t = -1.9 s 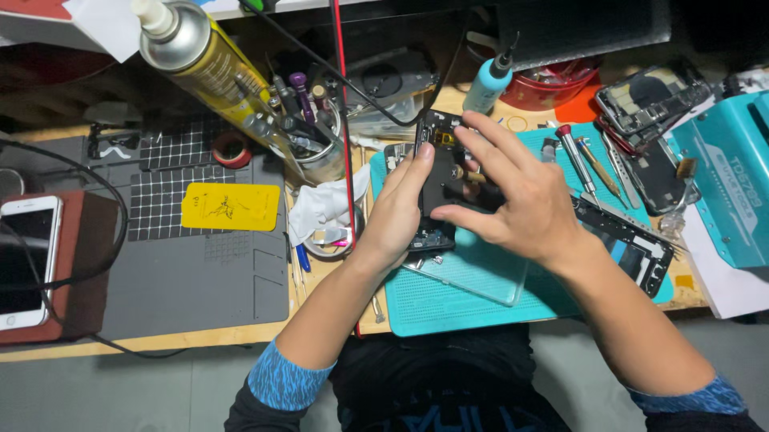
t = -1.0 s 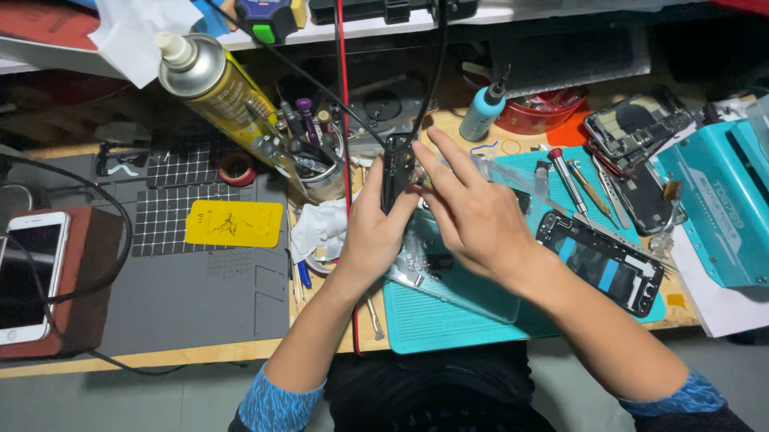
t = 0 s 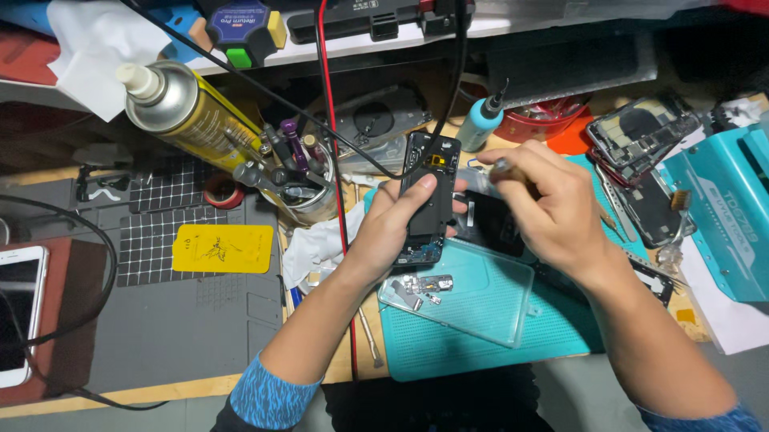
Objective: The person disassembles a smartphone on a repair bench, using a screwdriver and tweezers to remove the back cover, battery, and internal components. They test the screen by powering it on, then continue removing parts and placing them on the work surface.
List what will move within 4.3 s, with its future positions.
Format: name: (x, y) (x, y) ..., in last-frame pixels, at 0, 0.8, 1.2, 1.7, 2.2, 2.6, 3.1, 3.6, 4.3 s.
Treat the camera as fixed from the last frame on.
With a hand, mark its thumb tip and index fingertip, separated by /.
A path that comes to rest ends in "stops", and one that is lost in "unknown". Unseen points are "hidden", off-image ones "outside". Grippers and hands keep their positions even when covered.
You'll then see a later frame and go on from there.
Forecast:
opened black smartphone: (427, 202) (430, 218) (423, 236) (422, 226) (409, 230) (405, 229) (403, 230) (417, 221) (401, 229)
brass precision screwdriver: (505, 169) (494, 173) (462, 180) (528, 190) (483, 209) (484, 211) (486, 215) (479, 215) (483, 240)
black inner cover with charging coil: (429, 196) (432, 210) (427, 229) (422, 221) (409, 224) (405, 223) stops
left hand: (428, 178)/(456, 177) (403, 185)/(458, 185) (404, 188)/(467, 217) (390, 182)/(458, 194) (376, 182)/(442, 209) (376, 184)/(436, 201) (377, 187)/(432, 198) (438, 243)/(414, 178) (417, 238)/(421, 213)
right hand: (503, 177)/(492, 163) (465, 180)/(463, 154) (452, 193)/(443, 161) (540, 180)/(521, 180) (475, 210)/(474, 188) (474, 209)/(474, 189) (469, 210)/(471, 194) (484, 214)/(475, 214) (460, 236)/(464, 218)

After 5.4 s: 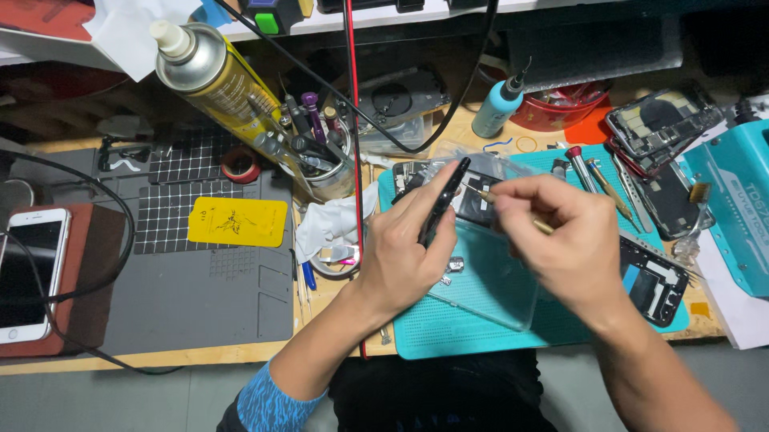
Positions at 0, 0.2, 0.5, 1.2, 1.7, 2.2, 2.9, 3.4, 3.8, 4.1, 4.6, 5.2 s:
opened black smartphone: (442, 204) (441, 200) (434, 193) (438, 197) (437, 192) (434, 194) (432, 195) (434, 195) (397, 213) (394, 217) (441, 205) (446, 201)
brass precision screwdriver: (523, 214) (517, 208) (514, 208) (511, 204) (505, 196) (503, 199) (500, 201) (522, 210) (512, 227) (489, 218) (515, 206) (515, 210)
black inner cover with charging coil: hidden hidden hidden hidden hidden hidden hidden (436, 192) (397, 209) (394, 212) (443, 200) (448, 194)
left hand: (451, 213)/(452, 159) (450, 211)/(450, 155) (443, 201)/(446, 150) (447, 204)/(453, 153) (443, 200)/(450, 160) (441, 202)/(447, 158) (442, 203)/(444, 187) (445, 202)/(449, 193) (411, 208)/(419, 194) (408, 211)/(416, 198) (460, 197)/(468, 187) (465, 185)/(479, 177)
right hand: (503, 201)/(499, 194) (496, 202)/(493, 196) (490, 200)/(490, 188) (505, 195)/(494, 197) (502, 194)/(491, 189) (497, 206)/(491, 189) (497, 202)/(489, 192) (505, 212)/(499, 192) (498, 227)/(491, 217) (476, 228)/(481, 217) (501, 216)/(500, 219) (503, 222)/(505, 225)

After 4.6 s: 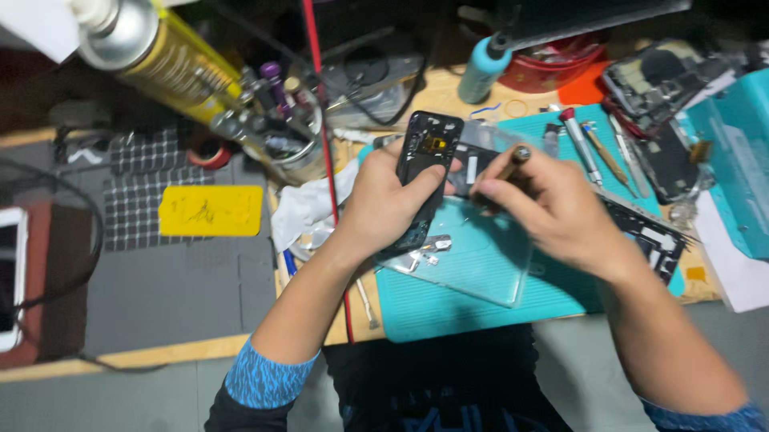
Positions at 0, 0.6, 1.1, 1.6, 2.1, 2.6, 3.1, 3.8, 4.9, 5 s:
opened black smartphone: (422, 178) (427, 173) (403, 177) (400, 192) (394, 198) (394, 199) (404, 179) (401, 177) (401, 185) (400, 186)
brass precision screwdriver: (502, 174) (503, 178) (483, 183) (519, 182) (473, 190) (477, 191) (489, 201) (489, 199) (484, 219) (484, 219)
black inner cover with charging coil: (424, 172) (429, 165) (405, 171) (400, 187) (395, 194) (396, 195) hidden hidden (402, 184) (401, 185)
left hand: (442, 168)/(450, 156) (447, 154)/(462, 144) (421, 161)/(435, 151) (400, 165)/(429, 155) (402, 173)/(427, 162) (402, 174)/(428, 162) (414, 183)/(414, 149) (415, 178)/(414, 163) (416, 189)/(426, 169) (416, 190)/(425, 170)
right hand: (487, 186)/(487, 189) (489, 192)/(492, 195) (472, 196)/(479, 197) (492, 190)/(499, 178) (469, 191)/(465, 170) (474, 192)/(469, 174) (482, 203)/(472, 184) (480, 199)/(474, 182) (477, 218)/(478, 201) (474, 222)/(479, 202)

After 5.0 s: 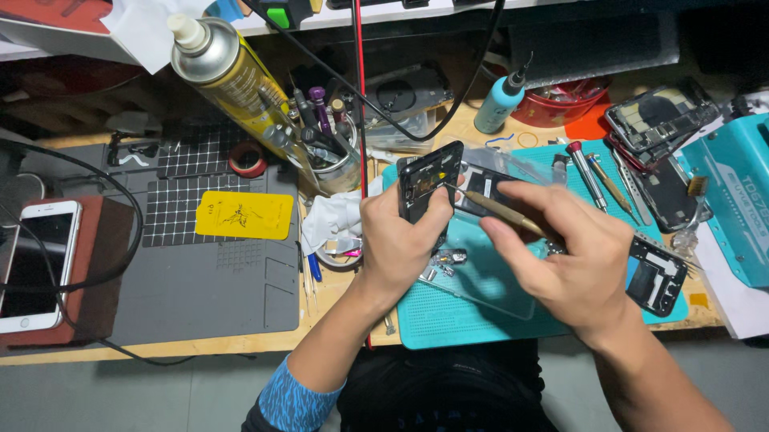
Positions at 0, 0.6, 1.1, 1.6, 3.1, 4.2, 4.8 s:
opened black smartphone: (429, 187) (424, 198) (424, 196) (426, 187) (456, 178) (465, 205) (434, 207)
brass precision screwdriver: (505, 215) (496, 219) (497, 221) (498, 213) (523, 206) (557, 261) (534, 218)
black inner cover with charging coil: (430, 186) (425, 192) (425, 191) (427, 185) hidden (467, 199) (436, 203)
left hand: (443, 190)/(452, 175) (438, 190)/(439, 183) (436, 191)/(436, 181) (438, 187)/(438, 178) (466, 180)/(466, 167) (481, 189)/(479, 188) (448, 181)/(461, 183)
right hand: (496, 217)/(501, 199) (485, 222)/(489, 202) (483, 221)/(487, 201) (488, 215)/(495, 195) (509, 209)/(510, 188) (546, 290)/(518, 246) (508, 232)/(499, 221)

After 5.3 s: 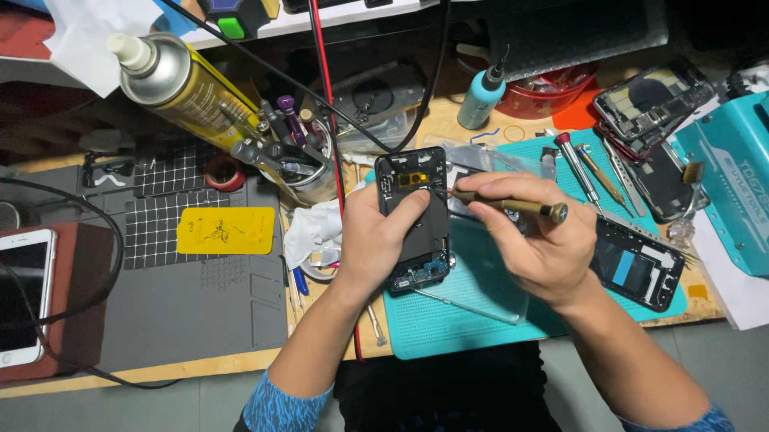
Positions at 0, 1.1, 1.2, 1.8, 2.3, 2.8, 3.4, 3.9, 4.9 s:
opened black smartphone: (415, 220) (421, 220) (421, 220) (430, 225) (430, 230) (425, 232) stops
brass precision screwdriver: (511, 204) (508, 214) (506, 213) (491, 193) (482, 182) (476, 180) (468, 180) (469, 181) (483, 175)
left hand: (425, 193)/(434, 191) (432, 196)/(439, 189) (432, 197)/(440, 189) (431, 191)/(445, 189) (394, 171)/(448, 187) (422, 197)/(442, 192) (385, 177)/(433, 186) stops
right hand: (478, 203)/(489, 187) (473, 207)/(484, 194) (471, 207)/(482, 194) (465, 203)/(520, 152) (457, 194)/(474, 142) (455, 191)/(468, 135) (450, 197)/(472, 134) (453, 195)/(482, 127) (461, 192)/(506, 123)

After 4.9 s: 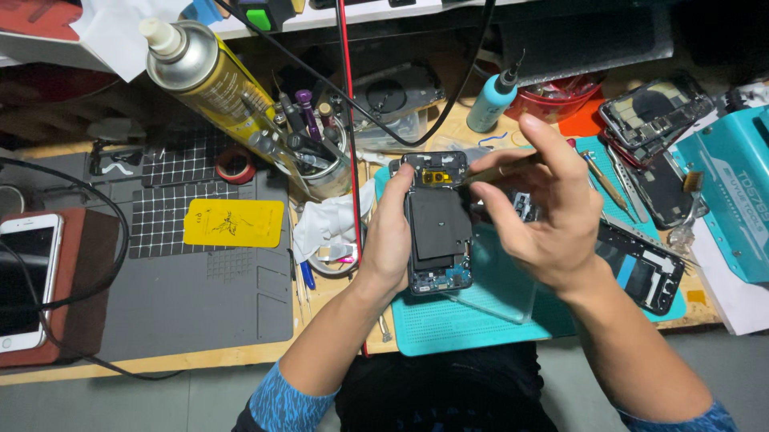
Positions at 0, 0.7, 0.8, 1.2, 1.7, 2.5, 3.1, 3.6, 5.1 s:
opened black smartphone: (437, 223) (422, 212) (425, 214) (467, 233) (436, 227) (416, 223) (424, 220) (448, 202) (424, 219)
brass precision screwdriver: (505, 169) (485, 197) (504, 172) (555, 178) (475, 211) (525, 214) (532, 213) (487, 216) (497, 200)
black inner cover with charging coil: (437, 216) (423, 206) (431, 208) (439, 214) (448, 221) (488, 207) (480, 263) stops
left hand: (403, 168)/(455, 188) (387, 166)/(441, 170) (414, 168)/(455, 181) (493, 255)/(485, 203) (436, 184)/(460, 186) (399, 184)/(428, 183) (387, 180)/(452, 186) (458, 189)/(434, 151) (364, 139)/(456, 164)
right hand: (480, 187)/(533, 118) (494, 207)/(483, 198) (501, 189)/(493, 181) (528, 184)/(527, 174) (436, 252)/(464, 212) (506, 228)/(521, 231) (492, 233)/(506, 220) (457, 236)/(479, 230) (477, 217)/(471, 223)

